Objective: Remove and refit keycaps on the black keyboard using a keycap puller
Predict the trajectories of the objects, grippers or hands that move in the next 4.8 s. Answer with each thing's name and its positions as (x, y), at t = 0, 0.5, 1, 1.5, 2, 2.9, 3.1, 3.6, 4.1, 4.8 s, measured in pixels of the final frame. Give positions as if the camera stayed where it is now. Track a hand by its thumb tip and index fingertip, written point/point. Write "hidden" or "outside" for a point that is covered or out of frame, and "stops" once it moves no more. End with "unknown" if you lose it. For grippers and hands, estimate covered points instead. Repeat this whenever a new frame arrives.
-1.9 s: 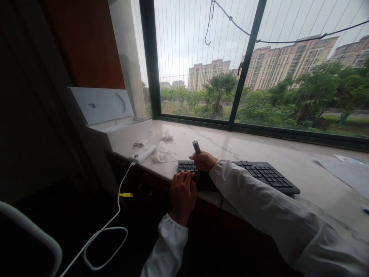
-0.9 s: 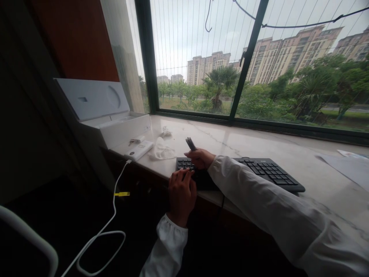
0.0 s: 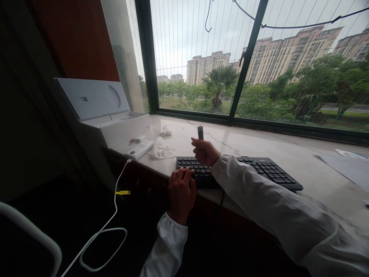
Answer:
dark keycap puller: (201, 135) (215, 142) (207, 163) (205, 166) (207, 162) (207, 157) stops
left hand: (190, 178)/(195, 171) (189, 177)/(195, 172) (193, 174)/(195, 165) (200, 175)/(201, 167) (203, 173)/(209, 176) (190, 169)/(192, 165) stops
right hand: (191, 139)/(202, 147) (219, 146)/(221, 144) (210, 165)/(208, 159) (220, 167)/(211, 158) (214, 155)/(204, 156) (202, 163)/(203, 161) (202, 164)/(203, 162) (202, 168)/(202, 165) stops

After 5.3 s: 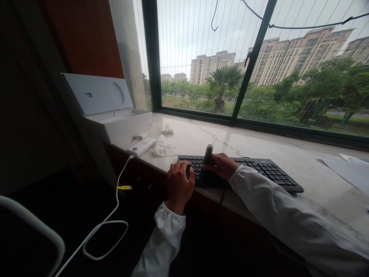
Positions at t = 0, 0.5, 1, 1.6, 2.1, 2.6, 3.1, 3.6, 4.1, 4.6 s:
right hand: (202, 167)/(207, 165) (204, 162)/(209, 162) (199, 159)/(209, 161) (197, 162)/(208, 164) (196, 164)/(205, 163) (196, 166)/(206, 165) (197, 167)/(209, 166) (202, 168)/(207, 168) stops

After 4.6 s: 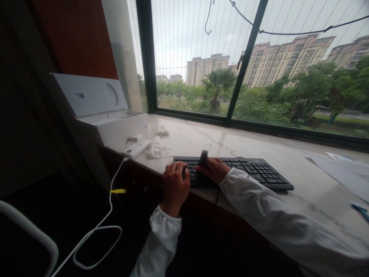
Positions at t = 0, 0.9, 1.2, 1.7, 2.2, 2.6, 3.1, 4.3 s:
left hand: (186, 169)/(189, 166) (197, 182)/(200, 180) stops

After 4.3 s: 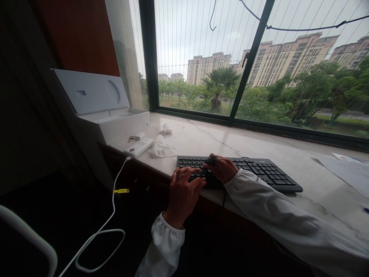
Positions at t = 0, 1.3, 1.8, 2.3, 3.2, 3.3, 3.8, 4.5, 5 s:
dark keycap puller: (210, 160) (231, 142) (235, 143) stops
left hand: (203, 182)/(206, 181) (204, 167)/(205, 164) (207, 171)/(203, 163) (210, 174)/(204, 165) stops
right hand: (204, 167)/(207, 167) (223, 143)/(224, 140) (226, 144)/(227, 142) (226, 146)/(227, 144) stops

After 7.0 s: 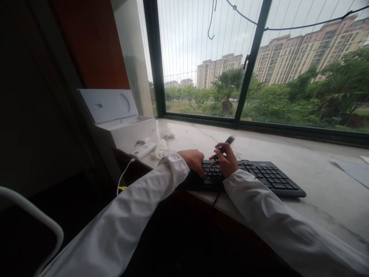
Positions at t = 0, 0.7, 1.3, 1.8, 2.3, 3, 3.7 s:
dark keycap puller: (224, 148) (223, 148) (223, 148) (224, 147) (218, 146) (208, 153) (215, 152)
left hand: (204, 178)/(200, 167) (204, 173)/(200, 168) (204, 178)/(199, 168) (200, 168)/(202, 164) (201, 159)/(203, 158) (197, 169)/(197, 168) (209, 178)/(207, 179)
right hand: (215, 149)/(216, 148) (214, 149)/(216, 148) (214, 149)/(215, 148) (214, 149)/(215, 148) (206, 151)/(210, 147) (207, 151)/(212, 141) (212, 154)/(214, 148)

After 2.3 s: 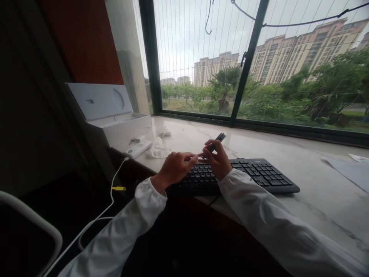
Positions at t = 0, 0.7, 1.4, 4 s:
dark keycap puller: (216, 144) (205, 151) (212, 150) (200, 147)
left hand: (198, 157)/(200, 156) (193, 168)/(193, 167) (205, 177)/(204, 178) (186, 180)/(187, 172)
right hand: (203, 149)/(207, 145) (204, 149)/(209, 139) (209, 152)/(211, 146) (190, 145)/(194, 157)

